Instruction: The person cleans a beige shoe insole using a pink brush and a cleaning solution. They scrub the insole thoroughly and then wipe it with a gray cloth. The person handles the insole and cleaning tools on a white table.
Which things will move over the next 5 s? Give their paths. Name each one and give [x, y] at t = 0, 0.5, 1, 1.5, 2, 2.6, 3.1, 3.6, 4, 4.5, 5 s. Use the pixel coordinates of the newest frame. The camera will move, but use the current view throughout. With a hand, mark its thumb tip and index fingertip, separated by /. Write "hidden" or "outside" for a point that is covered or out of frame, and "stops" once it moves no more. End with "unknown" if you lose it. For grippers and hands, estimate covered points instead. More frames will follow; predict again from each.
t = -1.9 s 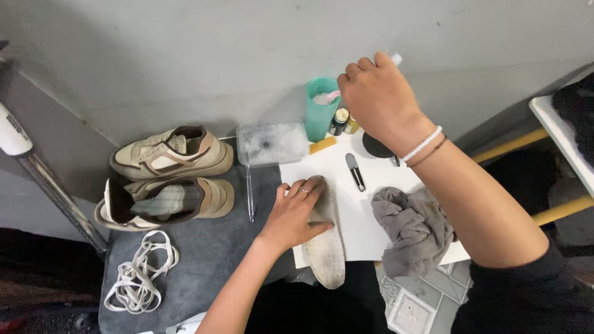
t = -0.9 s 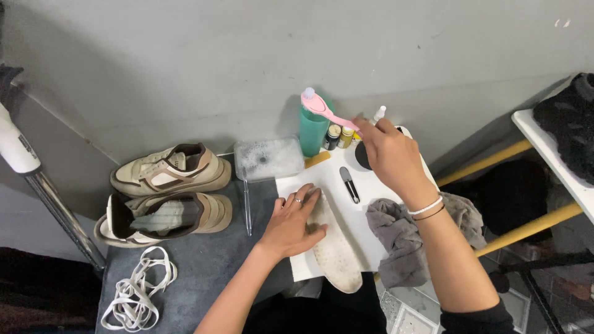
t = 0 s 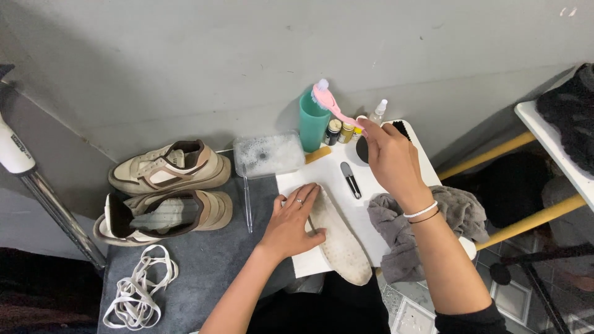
pink brush: [340, 114] [338, 113] [338, 109] [333, 113] [335, 114] [334, 118] [337, 218] [334, 216] [338, 224] [337, 221] [335, 217]
left hand: [322, 232]/[317, 189] [327, 234]/[319, 188] [328, 234]/[319, 189] [328, 235]/[318, 189] [328, 235]/[317, 188] [325, 238]/[316, 190] [330, 234]/[316, 189] [331, 235]/[301, 175] stops
right hand: [368, 133]/[360, 125] [369, 136]/[359, 122] [369, 136]/[360, 119] [367, 138]/[355, 123] [367, 137]/[356, 123] [363, 145]/[356, 131] [362, 252]/[353, 231] [356, 247]/[349, 226] [359, 260]/[354, 238] [359, 256]/[352, 233] [356, 253]/[351, 230]

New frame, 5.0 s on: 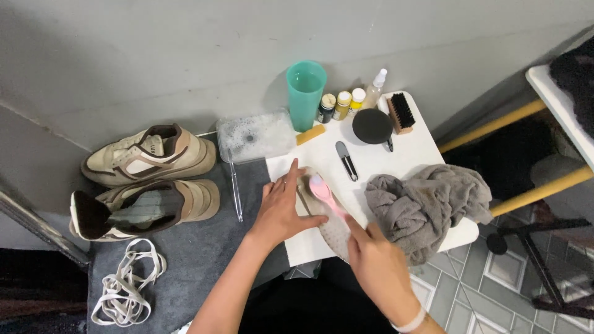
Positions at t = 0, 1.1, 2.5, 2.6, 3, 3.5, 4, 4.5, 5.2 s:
pink brush: [331, 202] [321, 203] [316, 202] [326, 215] [318, 206] [322, 209] [326, 214] [332, 216] [321, 205]
left hand: [327, 221]/[295, 160] [327, 222]/[295, 160] [328, 228]/[286, 153] stops
right hand: [354, 239]/[348, 215] [346, 234]/[335, 212] [337, 234]/[329, 209] [354, 251]/[342, 227] [343, 236]/[332, 214] [347, 240]/[337, 217] [358, 250]/[345, 224] [368, 254]/[350, 227] [348, 234]/[335, 212]

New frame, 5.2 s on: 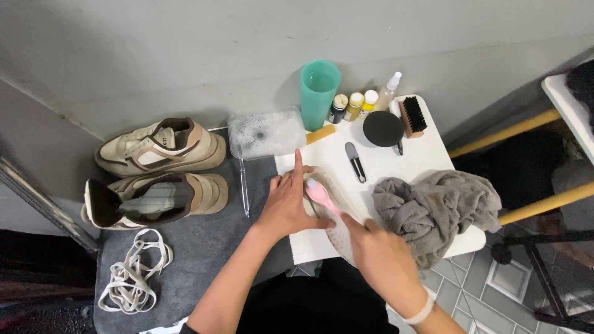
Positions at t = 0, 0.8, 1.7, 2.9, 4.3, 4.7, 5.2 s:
pink brush: [329, 205] [345, 222] [342, 213] [339, 195] [352, 212] [349, 210] [345, 206]
right hand: [355, 235]/[343, 213] [373, 263]/[363, 235] [369, 258]/[358, 226] [366, 236]/[353, 205] [377, 252]/[367, 227] [374, 248]/[362, 224] [366, 248]/[361, 221]

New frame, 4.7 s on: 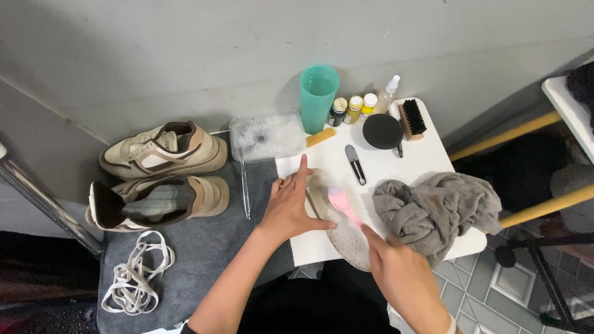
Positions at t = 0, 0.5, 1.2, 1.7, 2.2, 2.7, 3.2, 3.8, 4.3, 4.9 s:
pink brush: [349, 212] [345, 208] [342, 213] [338, 212] [336, 214] [333, 213] [333, 208] [326, 197] [331, 200] [337, 207]
left hand: [336, 227]/[303, 155] [337, 228]/[303, 156] [336, 228]/[299, 154] [337, 228]/[298, 154] [335, 228]/[297, 153] [335, 229]/[292, 152] [335, 228]/[294, 152] [337, 229]/[296, 152] [337, 228]/[308, 164] [339, 237]/[319, 176]
right hand: [374, 249]/[362, 225] [367, 250]/[361, 222] [369, 246]/[355, 227] [365, 242]/[351, 223] [364, 244]/[351, 224] [358, 242]/[346, 223] [357, 238]/[346, 220] [345, 227]/[337, 209] [350, 232]/[343, 211] [355, 242]/[349, 221]

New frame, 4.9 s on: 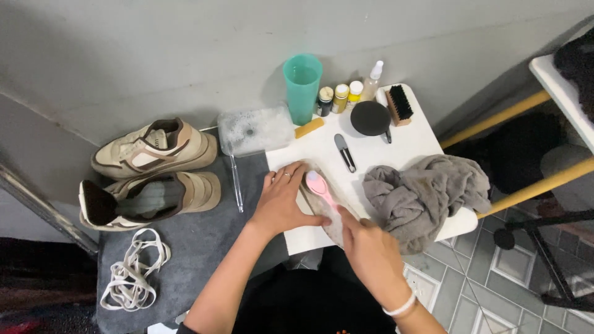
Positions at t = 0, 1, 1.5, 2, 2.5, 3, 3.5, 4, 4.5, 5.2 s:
pink brush: [327, 195] [324, 206] [319, 202] [323, 202] [342, 209] [333, 191] stops
left hand: [330, 224]/[308, 166] [329, 224]/[308, 166] [329, 224]/[308, 166] [328, 224]/[307, 166] [327, 225]/[306, 165] [334, 238]/[323, 208] [338, 237]/[335, 219] [338, 242]/[336, 214] [337, 250]/[332, 231] [340, 241]/[324, 212]
right hand: [347, 228]/[340, 208] [350, 230]/[337, 212] [343, 227]/[330, 208] [347, 229]/[336, 213] [371, 241]/[357, 221] [356, 217]/[347, 209] stops

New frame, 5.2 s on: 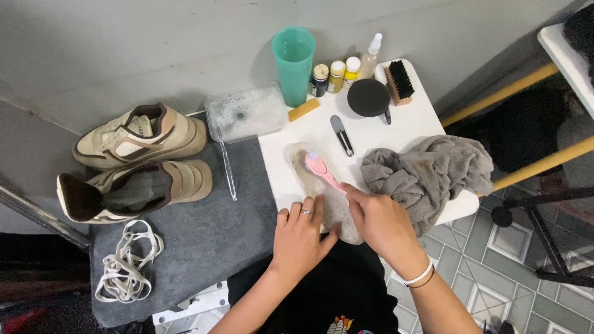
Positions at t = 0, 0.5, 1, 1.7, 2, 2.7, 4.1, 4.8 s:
pink brush: [329, 177] [329, 179] [327, 200] [337, 212] [332, 202] [339, 216] [331, 209] [332, 206]
left hand: [336, 227]/[320, 198] [339, 228]/[302, 168] [341, 229]/[294, 159] [339, 229]/[290, 159] stops
right hand: [352, 203]/[343, 194] [350, 205]/[342, 195] [352, 233]/[345, 211] [362, 248]/[354, 221] [354, 236]/[349, 211] [364, 255]/[357, 227] [359, 245]/[348, 217] [357, 239]/[348, 215]

